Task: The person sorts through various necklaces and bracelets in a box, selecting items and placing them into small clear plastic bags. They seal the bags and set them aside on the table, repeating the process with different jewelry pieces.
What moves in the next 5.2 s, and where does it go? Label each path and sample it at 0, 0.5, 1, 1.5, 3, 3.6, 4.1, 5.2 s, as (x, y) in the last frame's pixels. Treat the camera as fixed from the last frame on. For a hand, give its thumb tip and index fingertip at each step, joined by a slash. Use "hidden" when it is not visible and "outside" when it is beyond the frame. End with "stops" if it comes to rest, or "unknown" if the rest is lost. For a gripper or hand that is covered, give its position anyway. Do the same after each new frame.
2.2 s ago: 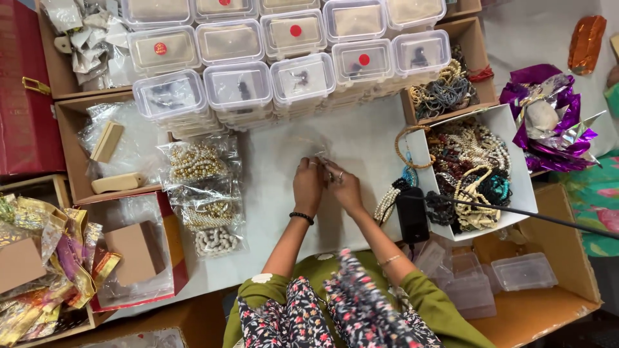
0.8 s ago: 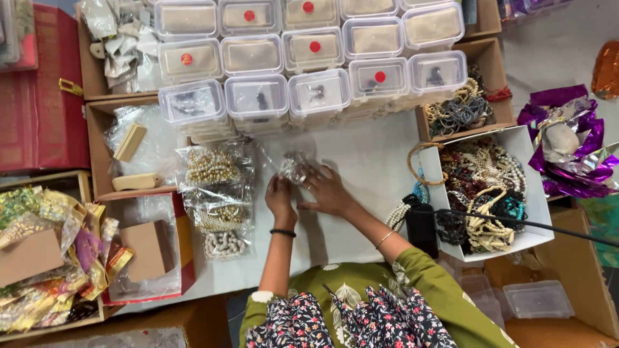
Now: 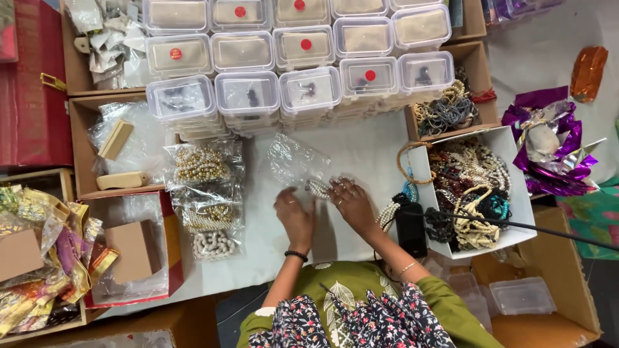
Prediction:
white pearl necklace: (319, 189) (319, 187) (309, 171) (299, 161) (273, 161) (278, 163) (283, 166) (296, 188)
small clear plastic bag: (299, 164) (299, 161) (296, 161) (296, 159) (283, 169) (289, 173) (289, 176) (296, 189)
left hand: (314, 197)/(295, 188) (313, 193)/(304, 177) (308, 192)/(307, 182) (310, 191)/(302, 182) (290, 209)/(289, 201) (272, 183)/(275, 192) (273, 189)/(277, 188) (286, 206)/(291, 217)
right hand: (337, 201)/(330, 189) (325, 194)/(325, 180) (323, 180)/(324, 171) (318, 182)/(315, 173) (283, 178)/(281, 163) (302, 161)/(312, 165) (309, 163)/(307, 163) (309, 184)/(316, 182)

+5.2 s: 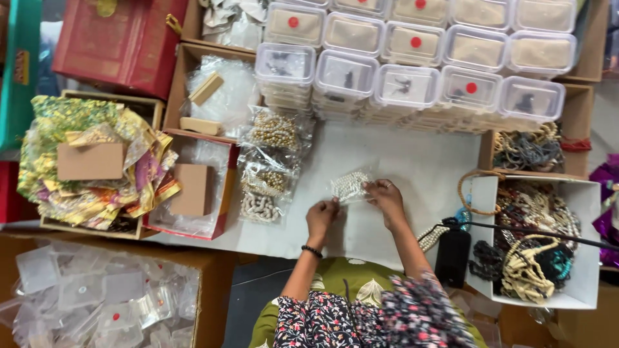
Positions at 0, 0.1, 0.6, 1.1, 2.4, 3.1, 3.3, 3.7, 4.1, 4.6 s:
white pearl necklace: (351, 185) (348, 189) (259, 206) (261, 199) stops
small clear plastic bag: (351, 186) (348, 190) (259, 205) (261, 199) stops
small clear plastic bag: hidden hidden hidden hidden (255, 117) (382, 183) (337, 157) (370, 167) (371, 168) (362, 160)
left hand: (335, 199)/(336, 211) (333, 203)/(335, 209) (276, 218)/(279, 212) (308, 196)/(318, 192) (264, 118)/(246, 110) (345, 184)/(348, 179) (319, 167)/(316, 165) (372, 188)/(371, 186) (369, 192)/(366, 186) (362, 190)/(363, 180)
right hand: (365, 185)/(372, 186) (361, 186)/(371, 181) (334, 190)/(344, 161) (364, 189)/(370, 175) (381, 183)/(374, 177) (395, 184)/(393, 181) (430, 188)/(435, 176) (566, 233)/(574, 220) (535, 195)/(542, 190) outside

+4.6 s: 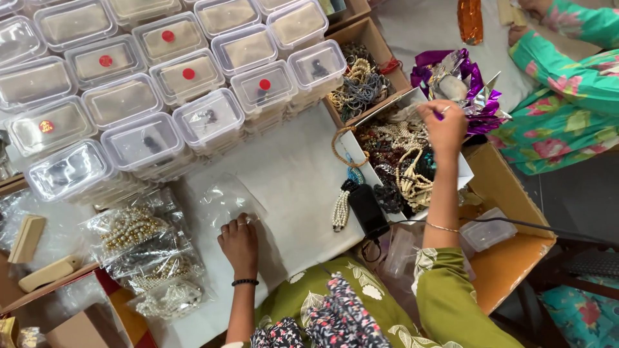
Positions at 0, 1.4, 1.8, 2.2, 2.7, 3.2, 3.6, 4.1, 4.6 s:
grey bead necklace: (410, 114) (290, 171) (278, 181) (284, 194) (265, 201) (255, 209) (249, 197) (233, 194) (222, 195)
left hand: (250, 224)/(245, 215) (247, 214)/(239, 197) (248, 213)/(244, 193) (248, 211)/(244, 200) (254, 206)/(252, 201) (244, 205)/(244, 200) (257, 213)/(255, 202) (230, 242)/(231, 237) (235, 237)/(243, 232)
right hand: (420, 106)/(425, 106) (292, 178)/(285, 168) (277, 185)/(277, 159) (286, 193)/(278, 185) (270, 199)/(264, 187) (269, 215)/(263, 196) (264, 229)/(259, 212) (240, 228)/(242, 198) (244, 243)/(228, 218)

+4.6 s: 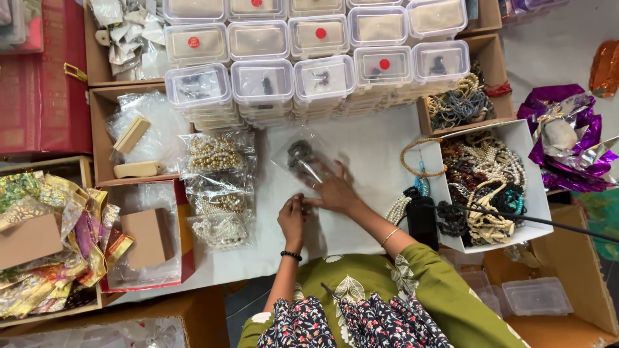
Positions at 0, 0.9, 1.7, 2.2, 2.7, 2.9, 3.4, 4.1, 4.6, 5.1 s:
small clear plastic bag: (303, 161) (316, 143) (324, 165) (324, 171) (324, 176) (323, 180) (326, 190) (334, 186) (327, 184) (304, 196)
grey bead necklace: (301, 155) (307, 156) (325, 180) (324, 186) (325, 188) (325, 188) (326, 191) (333, 186) (327, 184) (307, 197)
left hand: (296, 197)/(303, 195) (298, 160)/(298, 158) (317, 184)/(320, 166) (302, 178)/(305, 179) (301, 180)/(301, 178) (299, 182)/(301, 179) (298, 183)/(303, 178) (321, 210)/(326, 201) (332, 198)/(335, 188) (292, 200)/(296, 192)
right hand: (305, 205)/(297, 177) (343, 184)/(358, 155) (345, 171)/(343, 164) (344, 174)/(343, 174) (346, 178)/(344, 171) (349, 177)/(346, 175) (351, 184)/(347, 181) (350, 198)/(350, 193) (365, 198)/(357, 184) (318, 200)/(318, 186)

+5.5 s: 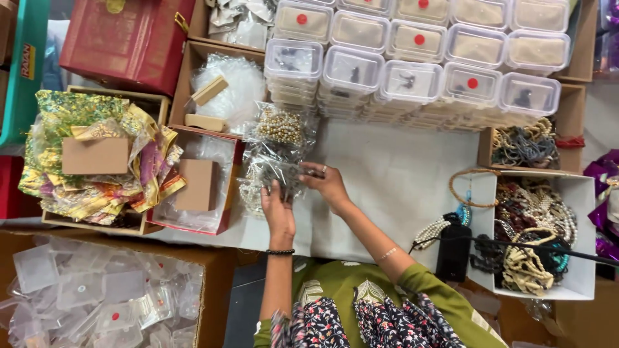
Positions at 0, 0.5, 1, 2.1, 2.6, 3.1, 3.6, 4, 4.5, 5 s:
small clear plastic bag: (276, 176) (272, 163) stops
grey bead necklace: (278, 177) (271, 164) stops
small clear plastic bag: hidden hidden hidden (224, 90) (343, 153) (372, 160) stops
cream woven bead bracelet: hidden hidden hidden hidden hidden (558, 206) (606, 201) outside (556, 219) hidden
left hand: (277, 184)/(271, 175) (231, 146)/(218, 134) (253, 98)/(247, 93) (226, 92)/(222, 98) (345, 174)/(341, 170) (386, 197)/(389, 171) (383, 204)/(384, 179) (385, 207)/(385, 180) (383, 202)/(386, 180) (380, 201)/(384, 180)
right hand: (302, 179)/(300, 166) (300, 170)/(301, 152) (387, 178)/(384, 172) (390, 176)/(385, 173) (384, 178)/(379, 173) (555, 208)/(558, 205) (618, 202)/(612, 204) outside (557, 237)/(548, 217) (538, 223)/(543, 220)

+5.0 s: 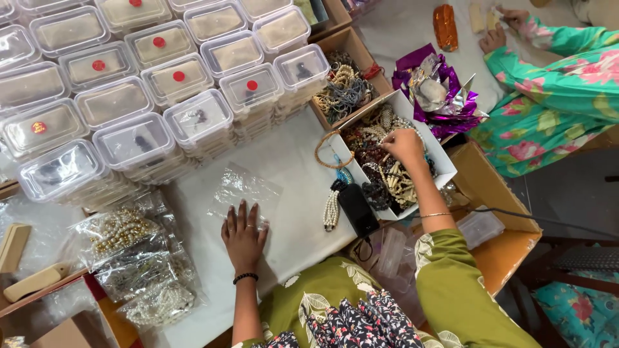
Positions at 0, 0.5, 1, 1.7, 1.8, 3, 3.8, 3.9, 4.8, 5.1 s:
small clear plastic bag: (244, 195) (244, 195) (244, 195) (244, 195) (244, 195) (244, 195) (244, 195) (244, 195) (290, 180) (306, 184)
dark red bead necklace: (375, 155) (379, 150) (388, 124) (305, 126) (289, 134) (289, 177) (261, 184) (251, 189) (262, 183) (289, 183)
left hand: (265, 223)/(254, 205) (263, 224)/(254, 204) (262, 225)/(253, 205) (258, 228)/(246, 206) (258, 229)/(245, 206) (264, 213)/(236, 191) (240, 194)/(250, 184) (231, 190)/(245, 176) (272, 185)/(262, 172) (305, 198)/(303, 186)
right hand: (383, 147)/(385, 142) (388, 137)/(387, 136) (427, 94)/(417, 91) (325, 91)/(318, 89) (323, 125)/(313, 126) (283, 171)/(286, 160) (275, 169)/(275, 153) (264, 175)/(261, 159) (276, 182)/(271, 167) (301, 172)/(285, 163)

